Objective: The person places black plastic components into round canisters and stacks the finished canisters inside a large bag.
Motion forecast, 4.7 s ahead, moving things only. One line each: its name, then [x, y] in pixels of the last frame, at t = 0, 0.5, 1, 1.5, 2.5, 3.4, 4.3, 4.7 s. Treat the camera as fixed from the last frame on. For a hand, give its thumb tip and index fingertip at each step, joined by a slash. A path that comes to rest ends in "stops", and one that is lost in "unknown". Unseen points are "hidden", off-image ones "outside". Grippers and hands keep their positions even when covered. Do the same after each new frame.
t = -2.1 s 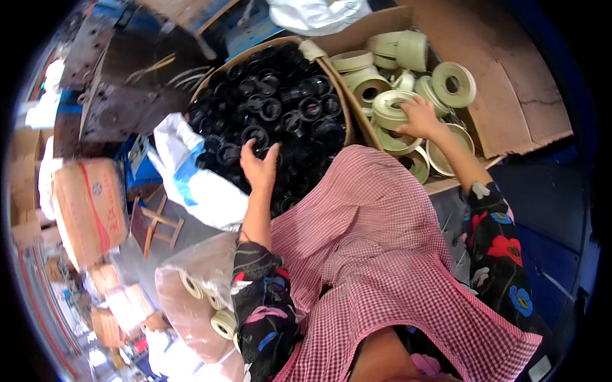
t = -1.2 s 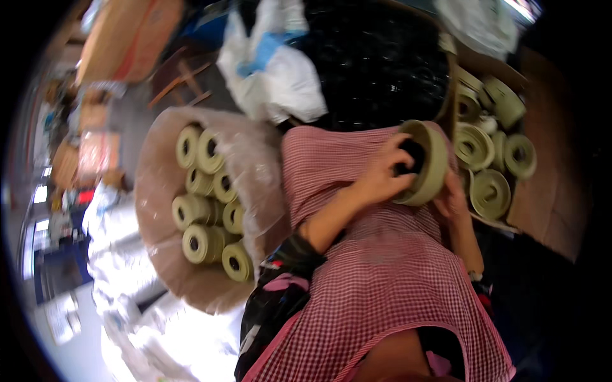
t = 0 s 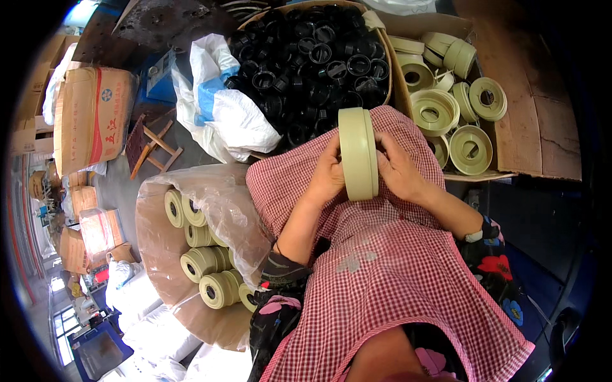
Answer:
pale green round canister: [359, 154] [357, 164] [272, 125] [266, 137] [266, 136] [266, 136] hidden hidden
pale green round canister: [433, 112] [433, 112] [433, 112] [432, 110] [387, 136] [368, 166] [263, 137] [263, 133]
black plastic threaded cap: hidden hidden hidden hidden [317, 112] [374, 164] [259, 136] [262, 136]
left hand: [363, 158]/[359, 135] [361, 163]/[361, 149] [277, 131]/[270, 120] [274, 151]/[267, 129] [309, 108]/[313, 106] [355, 177]/[355, 159] [269, 143]/[250, 129] [304, 102]/[294, 93]
right hand: [372, 155]/[372, 140] [370, 161]/[366, 145] [396, 114]/[395, 115] [424, 135]/[431, 123] [431, 116]/[401, 118] [379, 185]/[369, 163] [418, 99]/[426, 101] [424, 118]/[436, 112]

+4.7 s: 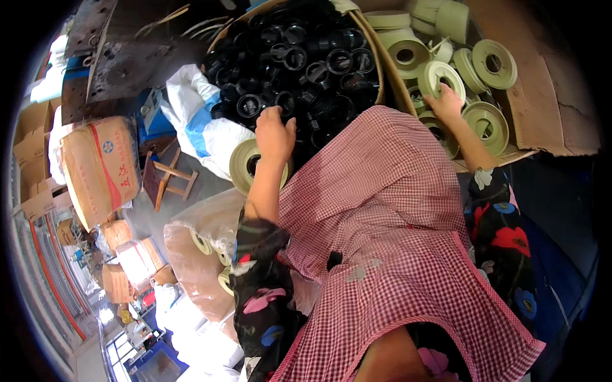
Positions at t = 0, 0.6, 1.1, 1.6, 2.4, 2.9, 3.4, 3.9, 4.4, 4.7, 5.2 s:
pale green round canister: [441, 85] [374, 156] [349, 206] [309, 181] [260, 170] [260, 170] [260, 170] [260, 170] hidden hidden hidden
pale green round canister: [437, 136] [437, 136] [437, 136] [437, 136] [438, 129] [403, 109] [351, 193] [352, 204] [248, 175] [253, 173] [253, 173]
pale green round canister: hidden hidden hidden hidden hidden hidden [444, 148] [444, 148] [444, 148] [447, 142] [471, 114]
black plastic threaded cap: [284, 103] [347, 146] [365, 187] [322, 169] [254, 172] [254, 172] [254, 172] [254, 172] hidden hidden hidden
black plastic threaded cap: hidden hidden hidden hidden [252, 104] [309, 93] [369, 193] [292, 182] [243, 175] [246, 175] [250, 175]
left hand: [290, 118]/[278, 111] [353, 162]/[346, 157] [343, 192]/[346, 166] [305, 183]/[299, 163] [259, 107]/[250, 105] [308, 108]/[299, 112] [345, 189]/[346, 160] [352, 201]/[355, 179] [257, 170]/[235, 160] [283, 141]/[274, 127] [339, 113]/[330, 106]
right hand: [427, 97]/[439, 87] [388, 170]/[368, 147] [378, 242]/[364, 201] [374, 173]/[376, 172] [430, 128]/[436, 136] [425, 136]/[416, 116] [376, 241]/[369, 199] [375, 199]/[364, 187] [421, 99]/[431, 99] [420, 120]/[437, 129] [451, 111]/[449, 106]

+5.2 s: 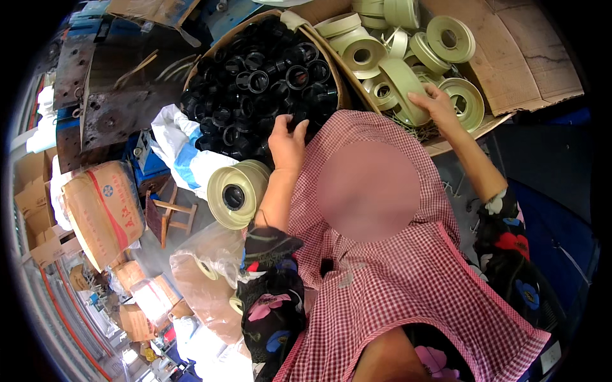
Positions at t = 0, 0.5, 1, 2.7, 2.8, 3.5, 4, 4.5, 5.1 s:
pale green round canister: [404, 91] [325, 184] [317, 200] [224, 199] [224, 199] [224, 199] [224, 199] [224, 199] hidden
pale green round canister: [461, 104] [461, 104] [461, 104] [359, 113] [362, 121] [318, 194] [337, 192] [338, 227] [216, 205]
black plastic threaded cap: [296, 122] [304, 183] [334, 187] [222, 200] [222, 200] [222, 200] [222, 200] [222, 200] hidden
black plastic threaded cap: hidden hidden hidden [309, 119] [346, 126] [299, 195] [313, 205] [327, 236] [211, 204]
left hand: [304, 126]/[295, 121] [330, 191]/[314, 174] [311, 196]/[313, 172] [325, 134]/[317, 132] [342, 140]/[333, 136] [307, 191]/[317, 159] [334, 218]/[322, 173] [339, 248]/[334, 212] [222, 202]/[198, 192]
right hand: [410, 97]/[409, 93] [352, 202]/[336, 176] [362, 234]/[339, 204] [393, 138]/[380, 106] [393, 143]/[378, 111] [364, 223]/[327, 161] [358, 156]/[347, 155] [335, 205]/[336, 221] [402, 106]/[408, 87]

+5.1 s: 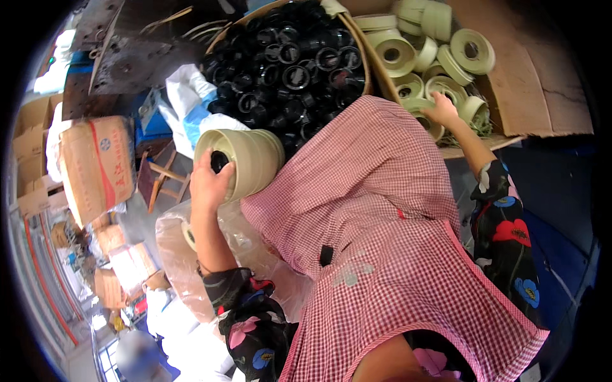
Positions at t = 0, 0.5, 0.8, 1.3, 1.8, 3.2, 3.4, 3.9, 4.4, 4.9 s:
pale green round canister: [225, 164] [222, 166] [222, 166] [222, 166] [222, 166] [222, 166] hidden hidden hidden [233, 152]
pale green round canister: [422, 119] [434, 90] [414, 138] [400, 131] [370, 163] [258, 170] [230, 156] [220, 155] [197, 166] [205, 168]
black plastic threaded cap: hidden hidden hidden [351, 121] [360, 152] [257, 170] [226, 156] [219, 155] [194, 167] [201, 169]
left hand: [231, 164]/[207, 149] [310, 123]/[300, 103] [299, 116]/[297, 106] [337, 119]/[334, 108] [373, 169]/[354, 131] [260, 198]/[238, 154] [233, 181]/[212, 142] [195, 167]/[190, 165] [192, 188]/[197, 175] [187, 189]/[196, 170]
right hand: [422, 110]/[431, 95] [450, 87]/[444, 93] [424, 143]/[423, 125] [418, 161]/[413, 124] [402, 186]/[378, 141] [277, 129]/[253, 142] [253, 113]/[244, 125] [238, 126]/[249, 118] [210, 126]/[214, 114] [236, 143]/[231, 133]

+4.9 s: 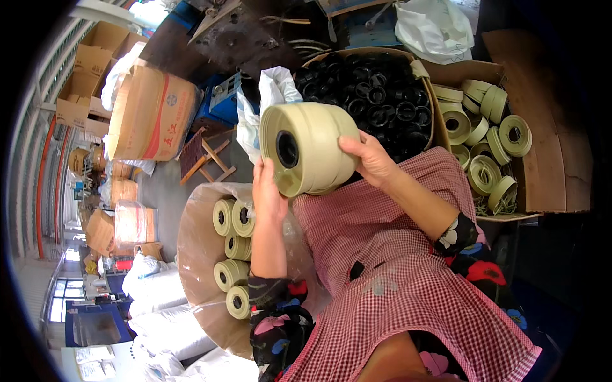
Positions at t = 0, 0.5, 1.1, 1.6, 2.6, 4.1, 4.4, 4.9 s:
pale green round canister: [342, 145] [328, 135] [321, 143] [324, 145] [306, 148] [215, 239] [214, 242] [223, 243]
pale green round canister: [321, 148] [308, 152] [300, 165] [305, 169] [286, 177] [224, 243] [224, 247] [235, 245]
pale green round canister: [291, 150] [290, 167] [286, 180] [296, 184] [286, 189] [234, 247] [234, 251] [246, 247]
black plastic threaded cap: hidden hidden hidden hidden [311, 132] [211, 237] [211, 241] [219, 242]
left hand: [267, 159]/[278, 150] [278, 192]/[293, 162] [292, 195]/[291, 168] [296, 196]/[296, 178] [281, 201]/[285, 172] [222, 263]/[225, 254] [225, 264]/[235, 261] [230, 260]/[236, 259]
right hand: [341, 136]/[329, 131] [338, 145]/[335, 124] [327, 176]/[328, 132] [333, 168]/[331, 135] [318, 187]/[303, 151] [375, 158]/[368, 150] [372, 157]/[368, 150] [400, 153]/[397, 148]

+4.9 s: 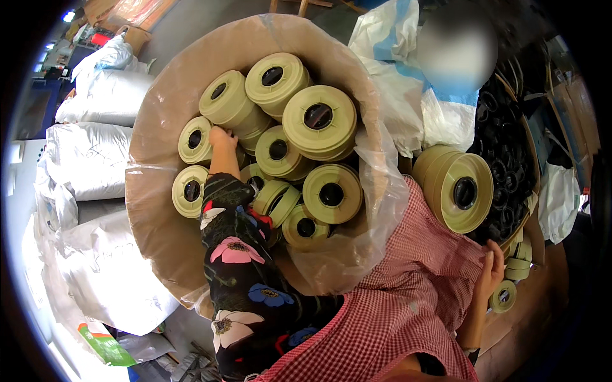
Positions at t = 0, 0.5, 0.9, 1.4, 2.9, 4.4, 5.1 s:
pale green round canister: [463, 193] [461, 185] [458, 185] [446, 164] [245, 175] [251, 176] [239, 177]
black plastic threaded cap: hidden hidden hidden hidden [244, 143] [248, 164] [230, 172]
black plastic threaded cap: [465, 193] [463, 187] [459, 190] [447, 162] hidden hidden hidden
left hand: [214, 122]/[220, 124] [256, 121]/[255, 109] [443, 221]/[456, 187] [448, 199]/[445, 161] [239, 195]/[253, 196] [231, 193]/[238, 199] [213, 190]/[223, 190]
right hand: [490, 253]/[490, 243] [467, 202]/[456, 199] [468, 182]/[457, 181] [480, 173]/[465, 167] [244, 179]/[220, 164] [257, 190]/[239, 181] [377, 214]/[372, 187]

